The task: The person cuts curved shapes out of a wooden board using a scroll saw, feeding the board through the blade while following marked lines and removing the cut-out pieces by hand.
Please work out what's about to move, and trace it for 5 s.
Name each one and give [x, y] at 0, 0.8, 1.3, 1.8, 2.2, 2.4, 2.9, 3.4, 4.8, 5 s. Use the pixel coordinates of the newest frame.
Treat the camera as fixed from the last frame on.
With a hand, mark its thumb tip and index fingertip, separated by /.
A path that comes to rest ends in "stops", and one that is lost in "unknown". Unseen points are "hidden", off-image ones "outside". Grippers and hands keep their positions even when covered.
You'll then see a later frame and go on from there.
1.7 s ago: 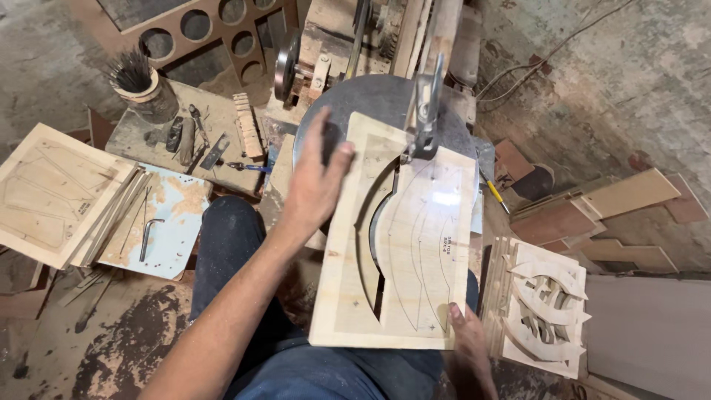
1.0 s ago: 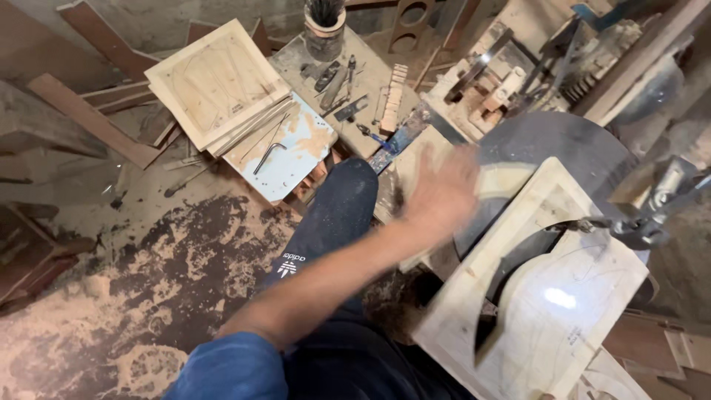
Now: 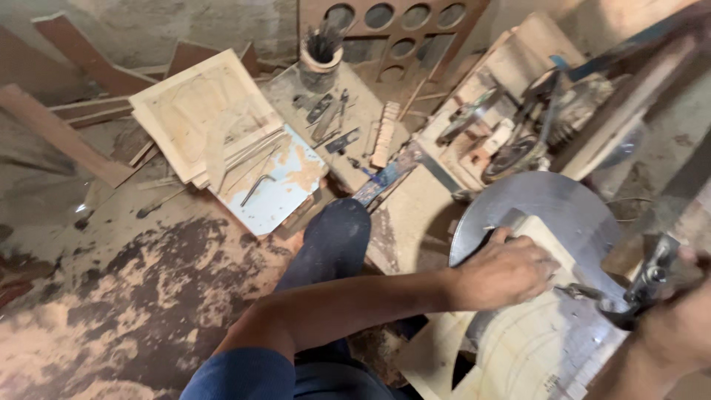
plywood board with marked curves: [522, 322] [478, 311] [475, 301] [477, 304] [475, 302] [479, 302] [482, 300] [463, 326] [432, 263] [431, 260]
scroll saw arm with metal blade clamp lever: [650, 278] [658, 243] [654, 238] [644, 239] [648, 236] [643, 231] [646, 223] [650, 171] stops
left hand: [545, 284]/[557, 262] [529, 261]/[519, 256] [531, 264]/[521, 259] [518, 257]/[514, 259] [518, 254]/[515, 257] [518, 255]/[515, 257] [522, 254]/[519, 258] [428, 285]/[424, 240] [446, 219]/[442, 181] [445, 217]/[442, 181]
right hand: [641, 293]/[647, 291] [667, 208]/[695, 199] [670, 203]/[707, 191] [623, 231]/[664, 223] [661, 204]/[697, 196] [655, 219]/[701, 214] [670, 217]/[696, 207] [609, 315]/[624, 301] [473, 256]/[453, 233] [467, 251]/[455, 229]

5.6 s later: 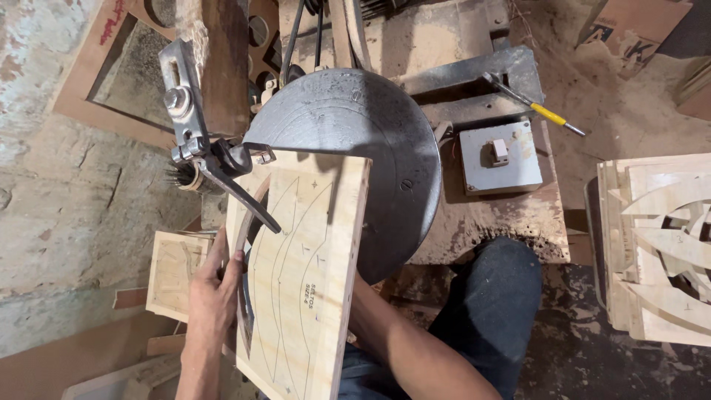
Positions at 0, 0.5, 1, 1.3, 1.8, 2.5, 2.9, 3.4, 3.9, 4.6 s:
plywood board with marked curves: [291, 272] [287, 270] [287, 261] [296, 264] [286, 266] [288, 280] [302, 282] [315, 268] [305, 262] [333, 260]
scroll saw arm with metal blade clamp lever: [184, 113] [184, 113] [184, 113] [184, 113] [184, 113] [287, 128] [270, 156] [128, 211] [134, 206] [134, 206]
left hand: [238, 253]/[222, 229] [236, 253]/[223, 228] [229, 247]/[212, 224] [232, 248]/[213, 222] [224, 251]/[207, 226] [295, 211]/[281, 155] [328, 213]/[319, 195] [328, 202]/[330, 194] [254, 296]/[253, 260] [279, 311]/[278, 268]
right hand: [327, 225]/[296, 228] [318, 225]/[292, 225] [328, 228]/[300, 231] [332, 235]/[303, 239] [342, 215]/[321, 221] [200, 113]/[217, 87] [218, 140]/[213, 118] [146, 255]/[137, 193] unknown

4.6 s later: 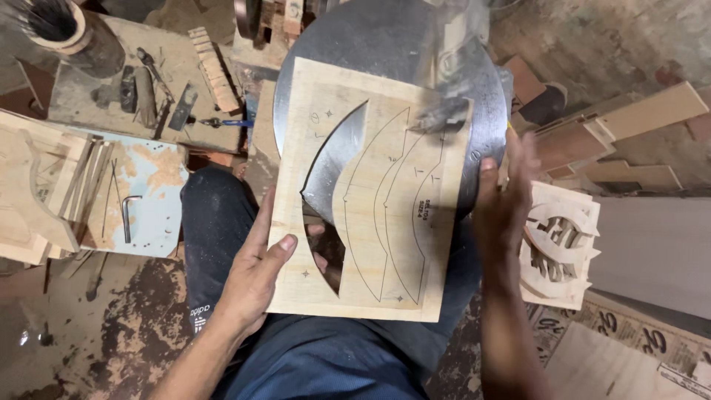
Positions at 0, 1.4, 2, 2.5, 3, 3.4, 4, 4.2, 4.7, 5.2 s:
plywood board with marked curves: [367, 194] [370, 199] [369, 200] [370, 197] [367, 194] [365, 190] [369, 189] [373, 190] [395, 190] [396, 186]
left hand: [294, 238]/[272, 190] [298, 249]/[280, 202] [297, 248]/[278, 203] [297, 243]/[279, 198] [297, 240]/[279, 195] [295, 239]/[275, 195] [295, 231]/[277, 192] [303, 236]/[276, 193] [395, 345]/[383, 257] [422, 341]/[408, 261]
right hand: [487, 159]/[503, 128] [445, 165]/[463, 137] [444, 159]/[464, 126] [443, 161]/[459, 142] [447, 152]/[457, 128] [446, 150]/[446, 142] [449, 148]/[460, 131] [452, 148]/[458, 134] [460, 129]/[454, 96] [453, 121]/[440, 120]

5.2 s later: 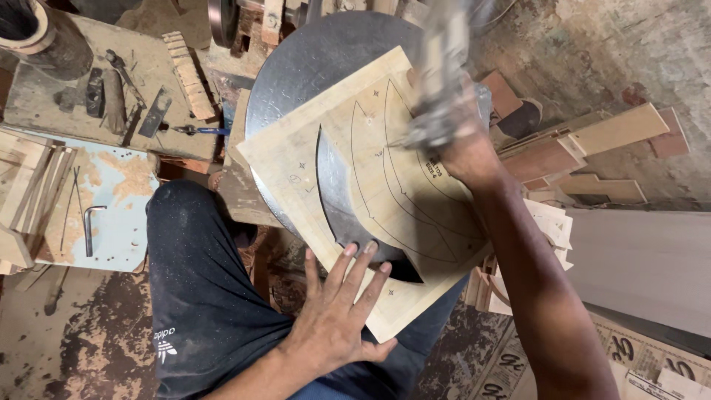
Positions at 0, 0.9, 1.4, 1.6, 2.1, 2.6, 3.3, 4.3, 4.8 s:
plywood board with marked curves: [372, 191] [368, 184] [363, 180] [364, 177] [364, 177] [365, 172] [371, 172] [372, 162] [367, 156]
left hand: [396, 347]/[383, 266] [370, 341]/[365, 253] [357, 337]/[362, 246] [356, 335]/[361, 244] [377, 333]/[373, 260] [362, 319]/[364, 250] [369, 305]/[356, 240] [353, 295]/[351, 228] [332, 285]/[336, 216]
right hand: [428, 129]/[416, 127] [463, 97]/[441, 88] [410, 126]/[416, 89] [413, 116]/[429, 72] [426, 117]/[423, 82] [429, 110]/[418, 86] [438, 113]/[446, 82] [464, 108]/[449, 88] [438, 108]/[448, 75]

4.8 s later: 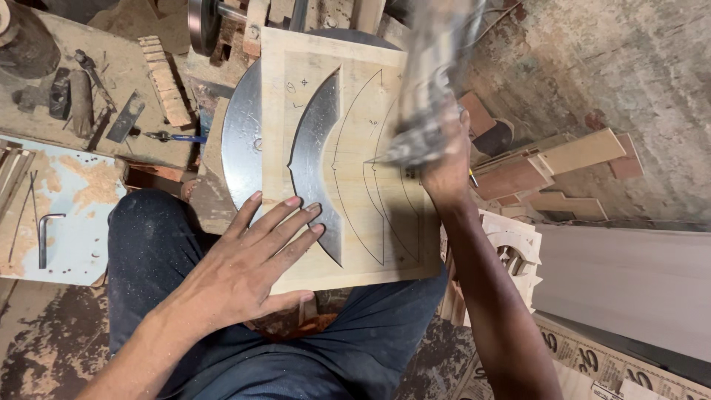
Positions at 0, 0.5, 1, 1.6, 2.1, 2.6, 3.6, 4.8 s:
plywood board with marked curves: [350, 164] [351, 163] [349, 152] [349, 147] [350, 141] [359, 138] [361, 128] [373, 118]
left hand: [313, 296]/[317, 224] [300, 290]/[315, 216] [309, 236]/[301, 194] [300, 211]/[300, 176] [298, 197]/[302, 167] [295, 182]/[304, 153] [298, 153]/[311, 126] [303, 131]/[315, 110]
right hand: [420, 119]/[429, 88] [428, 127]/[434, 105] [431, 136]/[438, 96] [425, 126]/[443, 98] [445, 122]/[458, 97] [420, 139]/[443, 105] [427, 132]/[448, 99] [434, 129]/[448, 99]

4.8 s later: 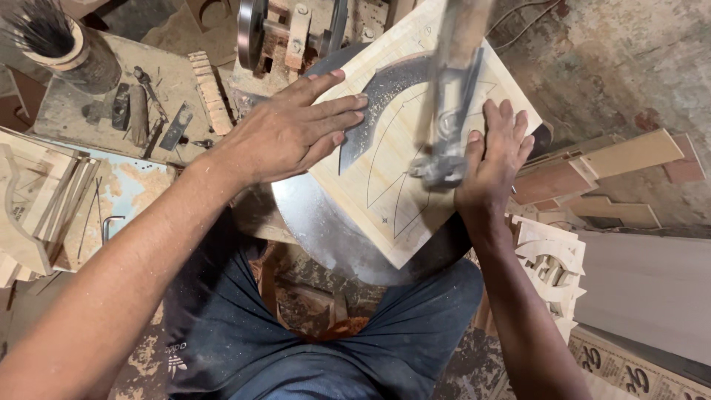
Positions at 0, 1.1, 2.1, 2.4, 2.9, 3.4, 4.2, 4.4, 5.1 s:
plywood board with marked curves: [413, 124] [381, 107] [377, 101] [378, 100] [377, 100] [383, 85] [387, 79] [383, 79] [389, 85]
left hand: [345, 139]/[356, 117] [346, 234]/[353, 172] [347, 227]/[356, 170] [347, 225]/[355, 168] [347, 220]/[355, 163] [351, 215]/[357, 156] [351, 208]/[356, 147] [353, 207]/[356, 146] [364, 196]/[355, 142]
right hand: [476, 136]/[492, 104] [449, 183]/[460, 159] [453, 184]/[458, 160] [453, 181]/[457, 160] [453, 184]/[458, 152] [456, 176]/[462, 144] [449, 162]/[454, 151] [452, 164]/[471, 138] [416, 188]/[434, 171]

